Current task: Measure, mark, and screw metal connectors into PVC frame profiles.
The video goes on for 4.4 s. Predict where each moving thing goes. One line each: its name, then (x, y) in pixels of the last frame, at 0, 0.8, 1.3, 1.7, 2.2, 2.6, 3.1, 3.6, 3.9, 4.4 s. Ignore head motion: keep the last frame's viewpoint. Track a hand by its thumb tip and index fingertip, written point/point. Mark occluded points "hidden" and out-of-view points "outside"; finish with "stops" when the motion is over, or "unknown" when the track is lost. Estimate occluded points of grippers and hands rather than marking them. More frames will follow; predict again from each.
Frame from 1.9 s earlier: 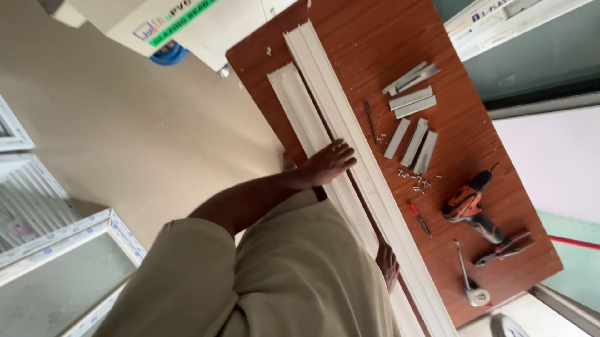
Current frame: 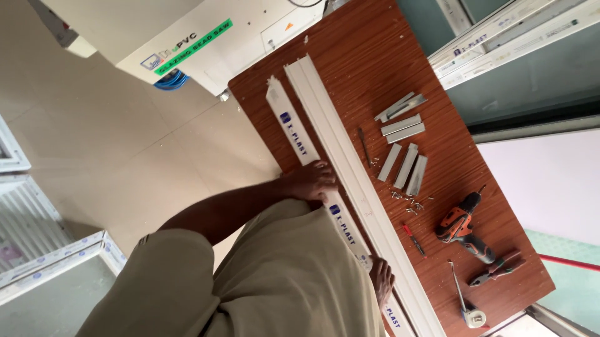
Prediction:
long white PVC profile: (350, 236) (337, 220) (332, 207) (336, 191) (339, 187) (341, 188) (339, 207) stops
long white PVC profile: (375, 215) (359, 208) (351, 198) (356, 181) (353, 179) (353, 183) (346, 175) stops
short metal channel connector: (419, 176) (419, 176) (419, 176) (419, 176) (440, 184) (435, 192) (380, 208) (342, 298) outside outside
short metal channel connector: (414, 176) (414, 176) (414, 176) (414, 176) (434, 184) (430, 190) (374, 204) (320, 298) (329, 335) (334, 293)
left hand: (325, 205)/(336, 188) (321, 179)/(351, 170) (322, 179)/(346, 166) (331, 183)/(357, 157) (334, 186)/(363, 153) (343, 179)/(366, 153) (383, 207)/(379, 199) (338, 311)/(339, 313) outside (349, 319)/(342, 319)
right hand: (355, 266)/(369, 257) (342, 255)/(378, 237) (342, 243)/(375, 237) (410, 208)/(430, 205) (434, 191)/(440, 189) (439, 205)/(441, 199) (388, 224)/(393, 216) (357, 332)/(369, 323) outside outside

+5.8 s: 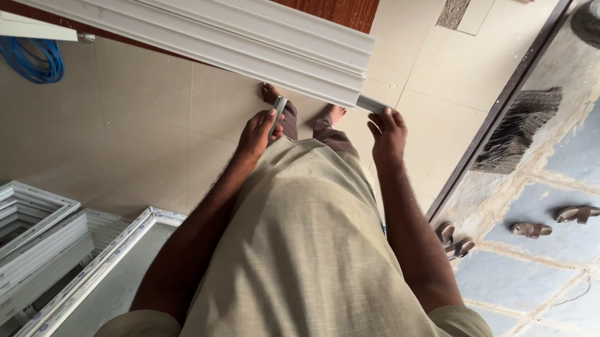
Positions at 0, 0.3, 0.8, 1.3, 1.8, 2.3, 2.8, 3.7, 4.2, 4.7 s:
long white PVC profile: (127, 15) (127, 15) (127, 15) (127, 15) (127, 15) (127, 15) (127, 15) (127, 15) (127, 15) (105, 37)
long white PVC profile: (202, 9) (202, 9) (202, 9) (202, 9) (202, 9) (202, 9) (202, 9) (202, 9) (202, 9) (144, 18)
short metal channel connector: (373, 106) (357, 102) (351, 105) (351, 102) (345, 103) hidden hidden hidden hidden hidden
short metal channel connector: (277, 114) (277, 114) (277, 112) (292, 114) (293, 112) (296, 114) (307, 121) (372, 77) (355, 78) hidden
left hand: (272, 108)/(282, 119) (272, 109)/(281, 118) (273, 108)/(283, 118) (297, 118)/(292, 117) (298, 117)/(293, 116) (301, 120)/(296, 117) (307, 133)/(300, 106) (283, 139)/(278, 115) (279, 131)/(275, 100) (281, 117)/(279, 76)
right hand: (389, 109)/(383, 109) (363, 108)/(362, 101) (348, 118)/(346, 103) (360, 119)/(354, 104) (348, 113)/(349, 98) (345, 111)/(341, 98) (324, 118)/(322, 120) (388, 82)/(385, 84) (359, 85)/(354, 76) (367, 106)/(366, 99)

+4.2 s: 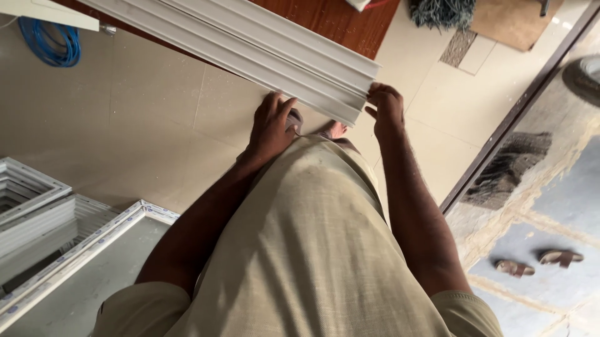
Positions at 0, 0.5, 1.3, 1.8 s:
long white PVC profile: (136, 15) (118, 11) (144, 33) (124, 37)
long white PVC profile: (195, 8) (162, 4) (165, 11) (145, 18)
white tape measure: (358, 3) (358, 3) (350, 30) (267, 70)
left hand: (295, 130)/(295, 99) (298, 118)/(302, 77) (295, 99)/(301, 85) (293, 67)/(312, 79)
right hand: (376, 95)/(373, 86) (380, 117)/(381, 110) (369, 52)/(373, 21) (320, 93)/(322, 66)

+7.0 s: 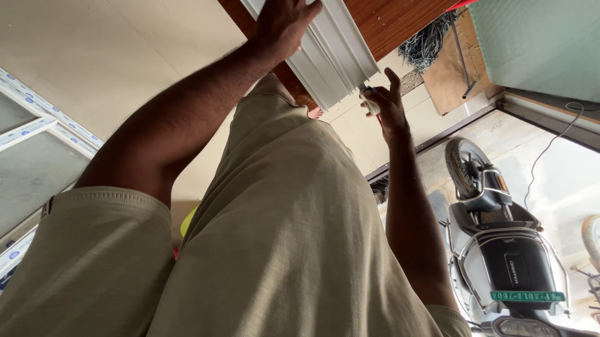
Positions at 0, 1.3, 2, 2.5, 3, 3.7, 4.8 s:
long white PVC profile: (286, 47) outside stops
long white PVC profile: (323, 28) outside stops
white tape measure: (370, 101) outside hidden hidden hidden (25, 58) (31, 70)
left hand: (301, 29)/outside (262, 19)/outside unknown
right hand: (368, 92)/(387, 69) outside outside outside unknown

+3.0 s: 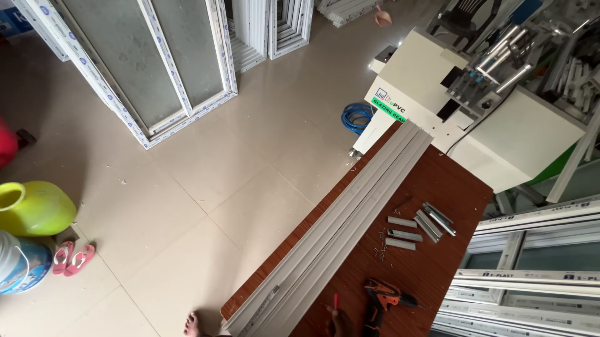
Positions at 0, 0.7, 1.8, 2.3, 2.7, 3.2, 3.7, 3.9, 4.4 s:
white tape measure: hidden (217, 296) (204, 297) (208, 303) (209, 300) (208, 301) (206, 303) (203, 306) (211, 326)
black and red marker pen: outside (318, 306) (293, 283) (272, 264) (269, 264) (267, 265) (264, 267) (267, 269) (297, 297)
red marker cap: (364, 335) (310, 288) (281, 276) stops
left hand: (203, 279)/(208, 265) (225, 288)/(226, 289) (217, 291)/(214, 291) (221, 297)/(215, 304) (223, 294)/(216, 301) (222, 294)/(214, 303) (220, 298)/(211, 308) (215, 300)/(209, 308) (219, 325)/(220, 320)

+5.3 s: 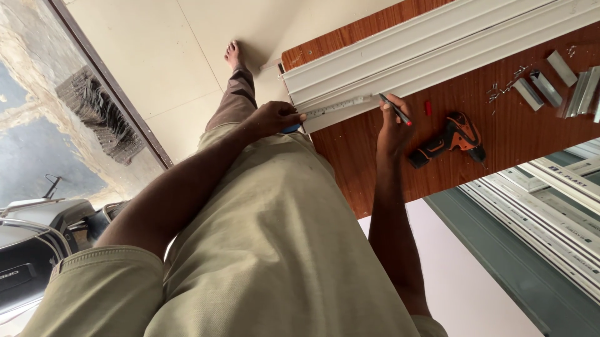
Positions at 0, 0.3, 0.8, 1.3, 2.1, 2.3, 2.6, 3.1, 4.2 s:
white tape measure: (290, 125) (289, 125) (293, 124) (292, 128) (349, 202) (363, 207) (359, 235) stops
black and red marker pen: (396, 110) (393, 109) (387, 104) (388, 106) (434, 221) (412, 263) (364, 252) (348, 234) (405, 278)
red marker cap: (427, 108) (427, 108) (427, 108) (427, 108) (482, 250) (463, 304) (409, 281) (378, 262) outside
left hand: (305, 118)/(294, 121) (304, 118)/(290, 124) (307, 116)/(293, 120) (305, 121)/(291, 125) (355, 209)/(348, 187) (361, 208)/(360, 184) (355, 226)/(358, 216) (330, 165)/(334, 157) (397, 256)/(431, 269)
right hand: (388, 104)/(389, 97) (387, 103)/(386, 97) (380, 100)/(379, 93) (385, 102)/(384, 94) (435, 207)/(442, 206) (406, 251)/(414, 249) (359, 240)/(372, 234) (360, 239)/(341, 206) (419, 276)/(408, 249)

